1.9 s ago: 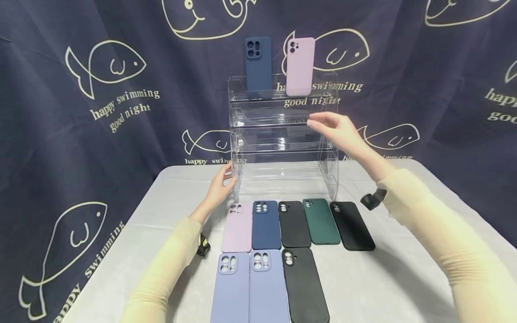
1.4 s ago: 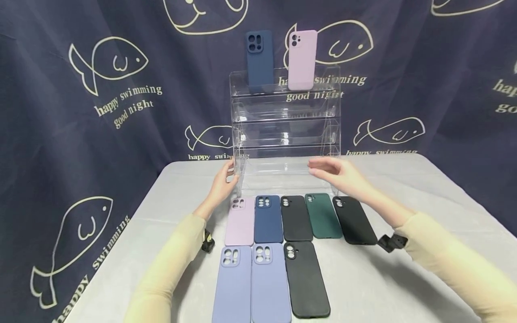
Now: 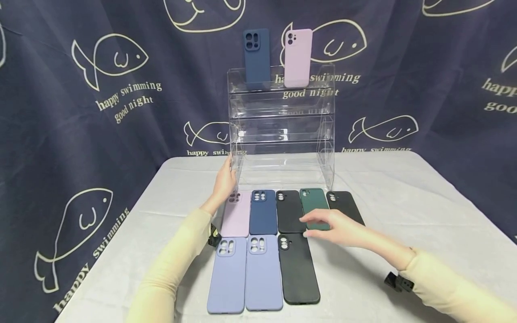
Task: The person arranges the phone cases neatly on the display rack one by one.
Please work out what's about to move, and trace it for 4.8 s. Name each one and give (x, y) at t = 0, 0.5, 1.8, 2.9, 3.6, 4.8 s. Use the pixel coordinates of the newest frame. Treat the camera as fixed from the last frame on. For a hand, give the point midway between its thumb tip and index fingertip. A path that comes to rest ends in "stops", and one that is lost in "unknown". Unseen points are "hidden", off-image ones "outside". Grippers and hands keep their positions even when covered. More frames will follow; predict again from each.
black phone case: (299, 268) (299, 268) (296, 268) (297, 260) (299, 245) (317, 172)
right hand: (308, 228) (312, 243) (305, 243) (307, 233) (313, 226) (338, 160)

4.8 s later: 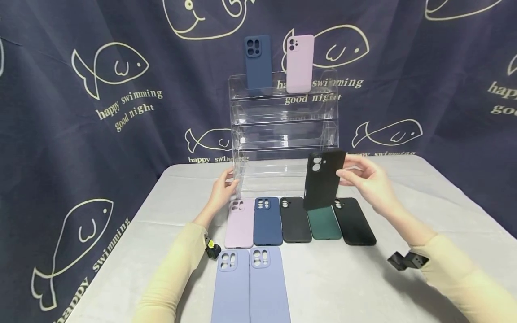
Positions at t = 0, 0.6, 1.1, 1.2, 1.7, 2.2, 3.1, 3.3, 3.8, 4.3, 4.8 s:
black phone case: (323, 179) (323, 122) (317, 90) (315, 87) (308, 79) (302, 88) stops
right hand: (344, 166) (343, 109) (336, 79) (333, 75) (326, 67) (321, 79) (324, 86) (323, 92) (316, 123) (309, 156) (301, 196)

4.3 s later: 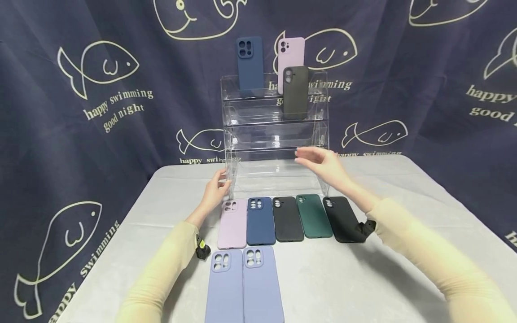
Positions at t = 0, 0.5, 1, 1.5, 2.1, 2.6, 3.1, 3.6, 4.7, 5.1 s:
lavender-blue phone case: (263, 286) (263, 286) (263, 286) (263, 286) (263, 286) (264, 288) (275, 256) (277, 251) (289, 167) (282, 113)
right hand: (301, 155) (294, 195) (278, 237) (271, 260) (277, 270) (281, 264) (286, 230) (285, 222) (304, 147) (301, 95)

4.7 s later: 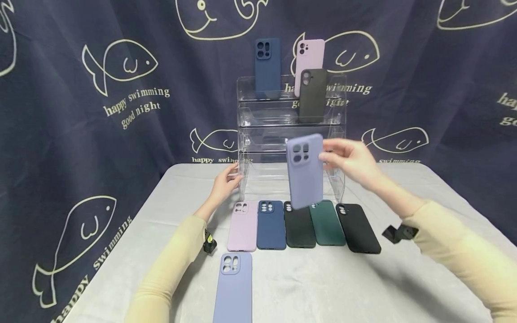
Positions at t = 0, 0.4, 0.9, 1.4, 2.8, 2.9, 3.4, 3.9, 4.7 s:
lavender-blue phone case: (305, 171) (300, 116) (285, 96) (279, 86) (273, 95) stops
left hand: (245, 169) (245, 170) (245, 170) (246, 171) (246, 170) (245, 171) (245, 171) (246, 175) (240, 195)
right hand: (322, 151) (320, 98) (304, 77) (296, 72) (342, 99) (346, 104) (349, 140) (347, 164) (347, 170)

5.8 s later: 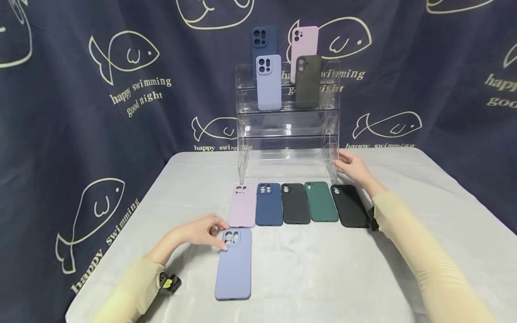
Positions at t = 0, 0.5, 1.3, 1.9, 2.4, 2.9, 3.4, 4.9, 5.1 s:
lavender-blue phone case: (234, 263) (233, 265) (240, 255) (251, 224) (259, 184) (270, 148) (280, 125) (307, 108) (306, 108)
left hand: (230, 240) (229, 243) (244, 225) (250, 197) (254, 159) (264, 124) (275, 102) (300, 92) (295, 98)

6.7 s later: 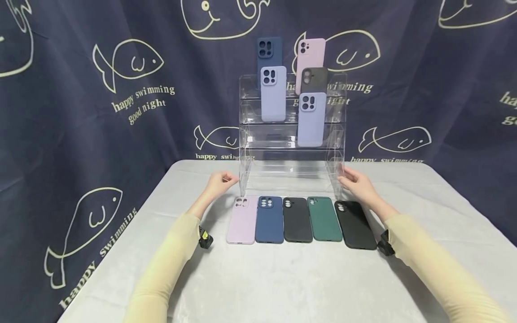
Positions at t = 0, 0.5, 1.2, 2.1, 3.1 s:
pink phone case: (242, 219) (242, 219) (240, 223) (242, 211) (246, 172)
left hand: (241, 181) (242, 197) (241, 204) (241, 188) (240, 149)

